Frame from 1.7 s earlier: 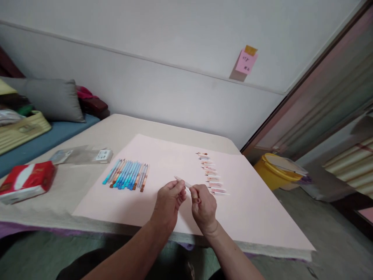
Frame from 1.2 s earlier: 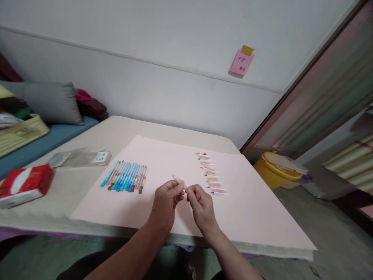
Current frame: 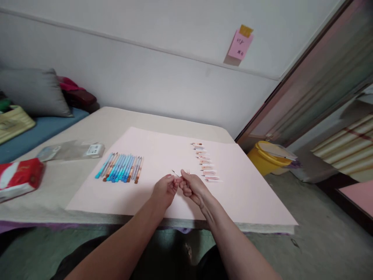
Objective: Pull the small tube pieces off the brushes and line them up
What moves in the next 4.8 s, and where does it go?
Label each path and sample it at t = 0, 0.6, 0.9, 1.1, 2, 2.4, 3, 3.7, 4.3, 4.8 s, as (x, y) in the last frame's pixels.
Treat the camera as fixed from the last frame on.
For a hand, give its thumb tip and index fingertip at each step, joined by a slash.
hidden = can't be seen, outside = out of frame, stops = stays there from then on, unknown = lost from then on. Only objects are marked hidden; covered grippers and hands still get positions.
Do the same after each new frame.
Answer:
small translucent pink tube cap: (174, 184) (164, 178) (161, 175) (159, 176) (171, 170) (180, 170) (173, 172) (171, 171) (167, 165) (168, 165)
left hand: (176, 176)/(172, 177) (165, 174)/(165, 170) (161, 174)/(161, 170) (160, 174)/(159, 170) (168, 170)/(167, 167) (171, 164)/(171, 164) (174, 162)/(175, 163) (173, 163)/(173, 163) (164, 155)/(164, 156) (167, 152)/(171, 157)
right hand: (180, 170)/(178, 181) (183, 179)/(182, 175) (184, 178)/(182, 174) (183, 178)/(181, 176) (174, 169)/(171, 166) (182, 164)/(179, 166) (175, 166)/(171, 172) (172, 167)/(167, 174) (171, 172)/(168, 178) (169, 170)/(168, 180)

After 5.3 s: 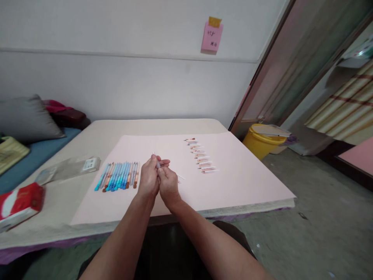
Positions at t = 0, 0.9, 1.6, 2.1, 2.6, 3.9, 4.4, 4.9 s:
left hand: (155, 154)/(160, 159) (154, 157)/(159, 162) (155, 158)/(160, 162) (158, 159)/(166, 161) (161, 161)/(163, 164) (159, 159)/(165, 164) (160, 160)/(164, 165) (161, 162)/(166, 167)
right hand: (159, 169)/(158, 177) (157, 168)/(157, 179) (163, 162)/(156, 174) (163, 165)/(162, 172) (159, 167)/(163, 178) (163, 168)/(164, 180) stops

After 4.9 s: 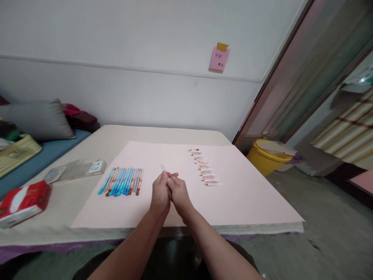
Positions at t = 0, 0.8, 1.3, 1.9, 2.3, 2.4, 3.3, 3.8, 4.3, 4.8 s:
left hand: (167, 171)/(171, 176) (160, 167)/(166, 169) (157, 166)/(161, 165) (160, 169)/(162, 167) (159, 168)/(162, 166) (159, 167)/(162, 167) (158, 169)/(161, 167) (153, 167)/(160, 168) (157, 171)/(159, 170) (159, 170)/(158, 170)

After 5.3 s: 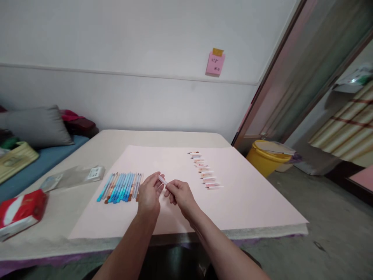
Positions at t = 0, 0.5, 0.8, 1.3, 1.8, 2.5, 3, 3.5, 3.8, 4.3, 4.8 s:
small translucent pink tube cap: (162, 180) (163, 181) (162, 180) (164, 183) (165, 184) (169, 184) (178, 189) (173, 190) (173, 193) (173, 195) (173, 196)
left hand: (158, 175)/(159, 173) (157, 177)/(159, 174) (157, 177)/(159, 174) (160, 180)/(160, 177) (164, 182)/(163, 177) (165, 183)/(164, 180) (155, 184)/(156, 183) (155, 187)/(155, 185) (154, 186)/(154, 185) (153, 185)/(153, 185) (150, 185)/(151, 183)
right hand: (167, 184)/(167, 191) (172, 177)/(167, 187) (172, 177)/(167, 187) (174, 176)/(165, 186) (169, 181)/(166, 189) (171, 185)/(168, 186) (185, 184)/(183, 184) (179, 191)/(180, 192) (179, 194)/(180, 195) (182, 200)/(180, 200) (188, 186)/(187, 189)

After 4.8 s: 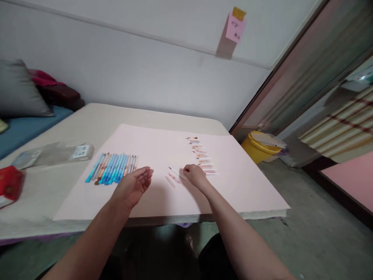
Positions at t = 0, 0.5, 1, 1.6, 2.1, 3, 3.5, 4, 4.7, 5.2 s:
thin pink brush with dark tip: (177, 173) (175, 171) (171, 175) (173, 178) (174, 175) (170, 178) (170, 178) (190, 182) (211, 180) (213, 181)
small translucent pink tube cap: (171, 181) (171, 181) (171, 181) (171, 181) (171, 181) (170, 182) (170, 182) (192, 184) (210, 178) (213, 177)
right hand: (186, 172)/(184, 175) (172, 182)/(177, 174) (170, 178)/(173, 175) (181, 183)/(181, 181) (178, 180)/(179, 178) (173, 184)/(175, 178) (171, 181)/(173, 178) (191, 182)/(193, 182) (210, 180)/(212, 178) (219, 180)/(215, 176)

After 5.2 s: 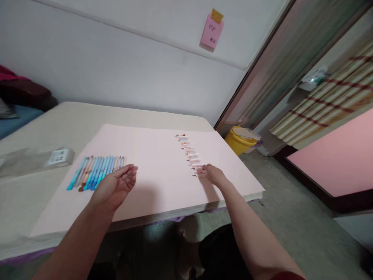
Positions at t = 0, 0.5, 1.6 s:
left hand: (129, 169)/(130, 165) (127, 170)/(130, 165) (93, 164)/(93, 157)

